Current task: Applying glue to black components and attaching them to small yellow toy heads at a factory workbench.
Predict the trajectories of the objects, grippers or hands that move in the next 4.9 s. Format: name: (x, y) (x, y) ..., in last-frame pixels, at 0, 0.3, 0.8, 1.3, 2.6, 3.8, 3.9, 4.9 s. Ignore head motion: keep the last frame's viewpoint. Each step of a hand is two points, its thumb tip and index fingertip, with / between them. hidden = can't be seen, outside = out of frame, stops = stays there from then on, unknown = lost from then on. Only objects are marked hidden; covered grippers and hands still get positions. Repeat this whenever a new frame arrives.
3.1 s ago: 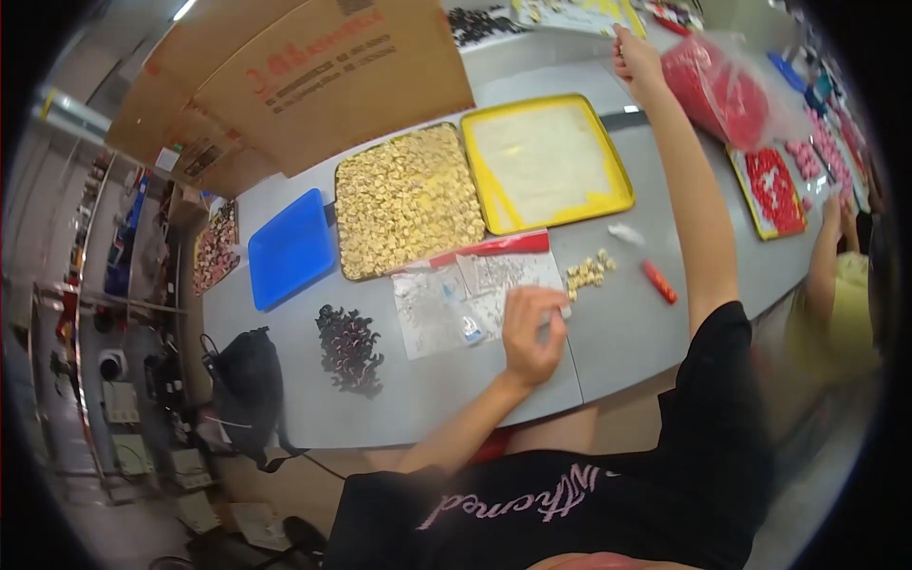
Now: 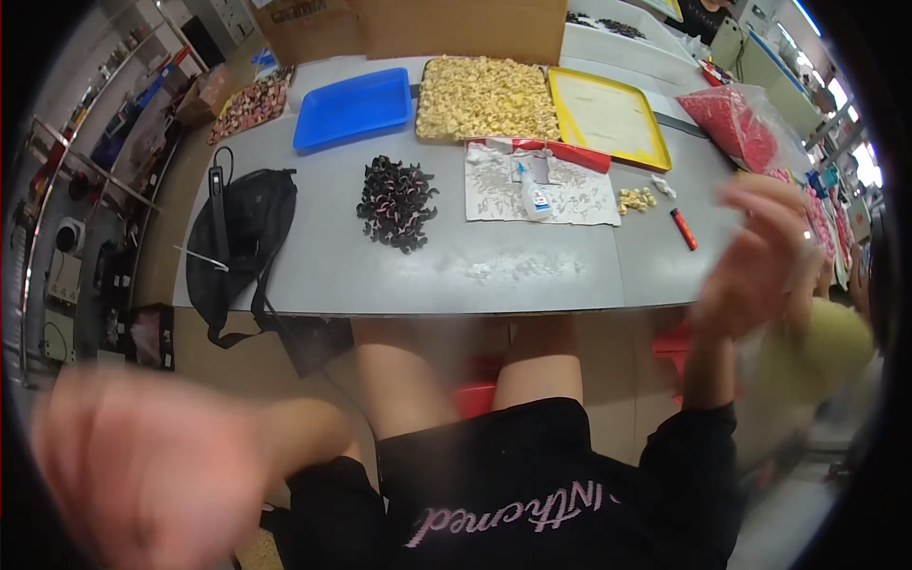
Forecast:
white glue bottle with blue nozzle: (534, 197) (534, 197) (542, 199) (543, 198) (561, 179) (566, 179) stops
right hand: (721, 262)/(741, 205) (539, 215)/(563, 192) (539, 211)/(552, 192) (543, 209)/(552, 192) (553, 189)/(560, 177) stops

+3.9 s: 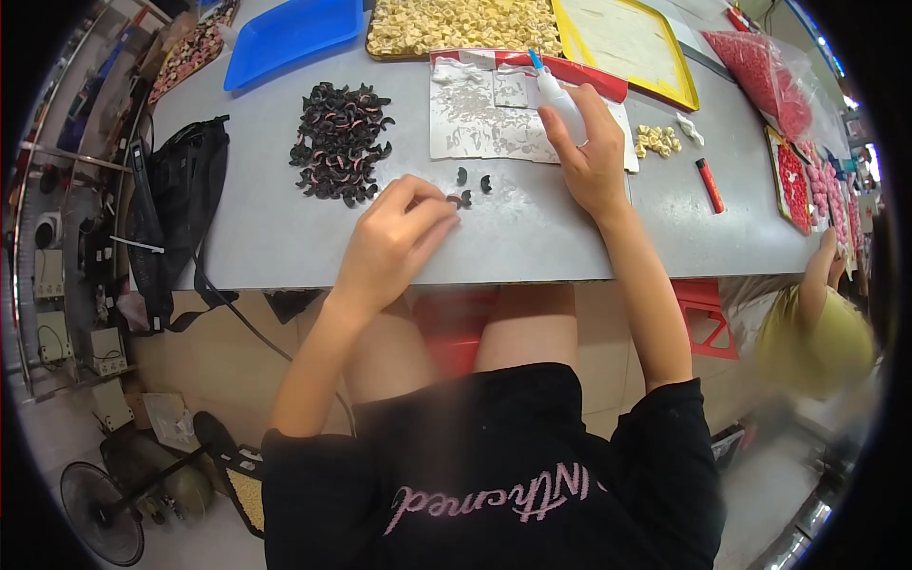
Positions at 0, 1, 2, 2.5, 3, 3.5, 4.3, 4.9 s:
white glue bottle with blue nozzle: (560, 104) (562, 105) (567, 104) (569, 106) (574, 100) (574, 96) (569, 90) (470, 112)
left hand: (450, 224)/(452, 212) (458, 188)/(467, 169) (464, 205)/(476, 194) (490, 240)/(498, 230) (481, 187)/(494, 167) (486, 211)/(500, 201) (479, 220)/(466, 208) (452, 229)/(456, 183)
right hand: (543, 113)/(555, 99) (545, 112)/(557, 97) (544, 113)/(557, 97) (542, 115)/(556, 97) (552, 109)/(561, 101) (554, 101)/(556, 77) (572, 95)/(580, 85) (548, 93)/(521, 101)

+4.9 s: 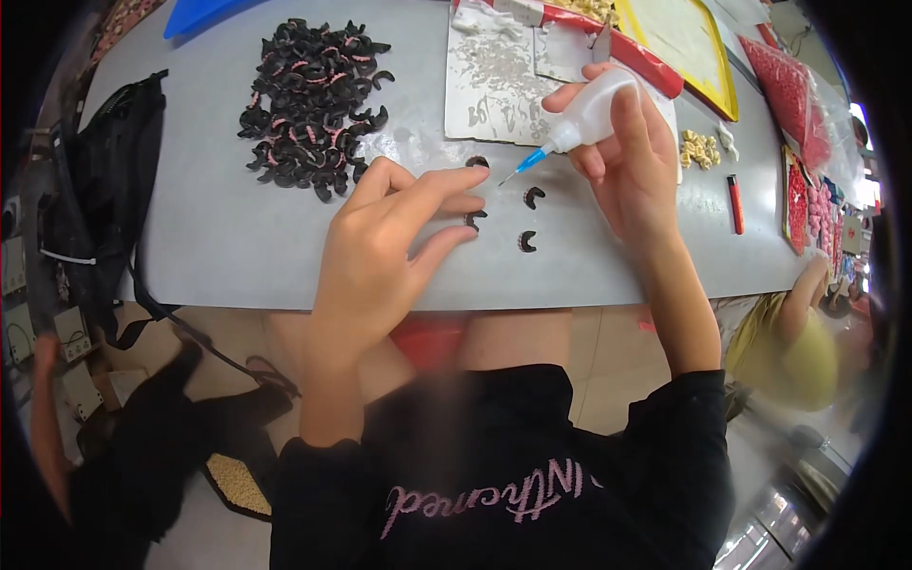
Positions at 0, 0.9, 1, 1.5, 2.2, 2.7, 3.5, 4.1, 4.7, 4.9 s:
white glue bottle with blue nozzle: (591, 114) (555, 158) (555, 159) (556, 160) (557, 159) (558, 158) (567, 152) (565, 151) (567, 148) (581, 134)
left hand: (463, 233)/(479, 175) (444, 229)/(448, 168) (446, 229)/(446, 167) (452, 233)/(451, 172) (443, 229)/(443, 164) (435, 227)/(440, 157) stops
right hand: (633, 84)/(583, 80) (560, 159)/(544, 129) (557, 159)/(543, 131) (554, 161)/(542, 131) (563, 162)/(553, 135) (568, 160)/(559, 132) (575, 155)/(569, 128) (577, 145)/(575, 120) (584, 125)/(574, 117) (597, 110)/(581, 104)

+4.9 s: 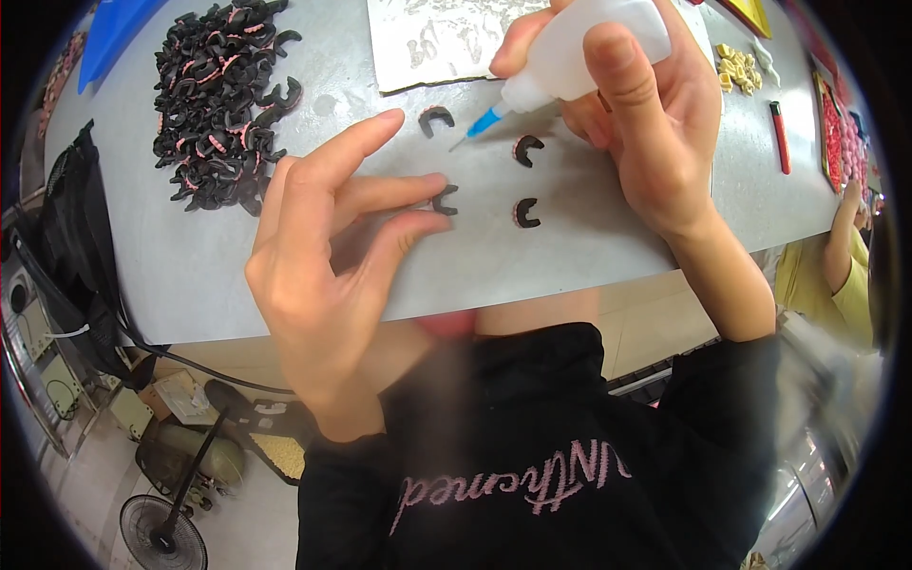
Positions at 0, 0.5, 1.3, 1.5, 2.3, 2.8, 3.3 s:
white glue bottle with blue nozzle: (581, 51) (561, 42) (559, 46) (554, 48) (569, 44) (575, 49) (622, 59)
right hand: (603, 10)/(574, 7) outside/(584, 14) outside/(581, 13) outside/(575, 14) outside/(588, 7) outside/(604, 9) outside

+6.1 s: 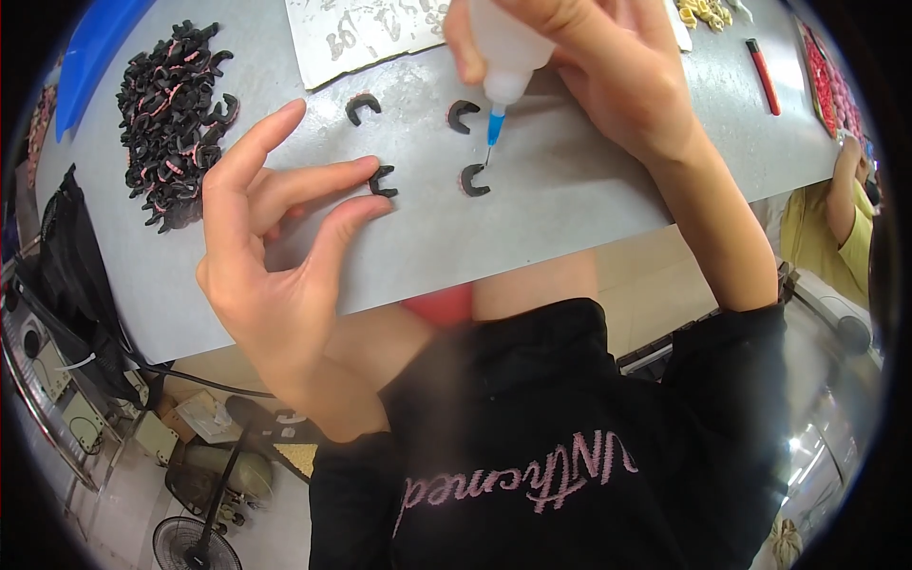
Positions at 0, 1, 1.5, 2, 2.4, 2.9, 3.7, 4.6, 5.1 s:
white glue bottle with blue nozzle: (510, 31) (508, 20) (523, 18) (524, 20) (540, 10) outside (533, 12) stops
black U-shaped component: hidden (379, 183) (380, 182) (380, 181) (381, 183) (385, 172) (356, 170) (510, 319) (554, 405)
small yellow toy head: hidden hidden hidden hidden hidden hidden hidden (571, 275) (559, 319)

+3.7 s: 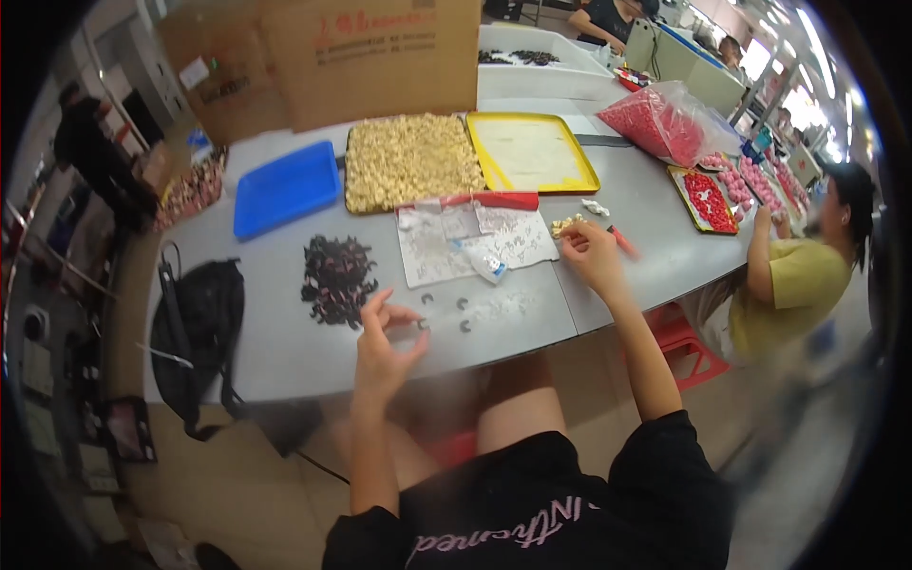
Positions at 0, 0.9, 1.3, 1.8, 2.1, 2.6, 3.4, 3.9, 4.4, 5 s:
black U-shaped component: (422, 323) (478, 368) (494, 377) (498, 388) (502, 391) (511, 400) (530, 437) (534, 455) (538, 437) (520, 376)
small yellow toy head: hidden (503, 355) (500, 372) (512, 387) (509, 388) (518, 397) (537, 435) (541, 451) (544, 433) (525, 371)
left hand: (424, 334)/(388, 290) (475, 384)/(444, 337) (493, 389)/(449, 341) (507, 405)/(461, 348) (512, 406)/(466, 349) (518, 418)/(481, 366) (531, 452)/(509, 410) (551, 464)/(501, 446) (541, 446)/(495, 428) (522, 400)/(479, 358)
right hand: (567, 244)/(566, 236) (507, 361)/(502, 348) (506, 376)/(502, 357) (515, 389)/(510, 376) (517, 391)/(495, 384) (528, 401)/(501, 398) (541, 449)/(522, 439) (551, 468)/(529, 456) (551, 453)/(527, 439) (546, 371)/(520, 373)

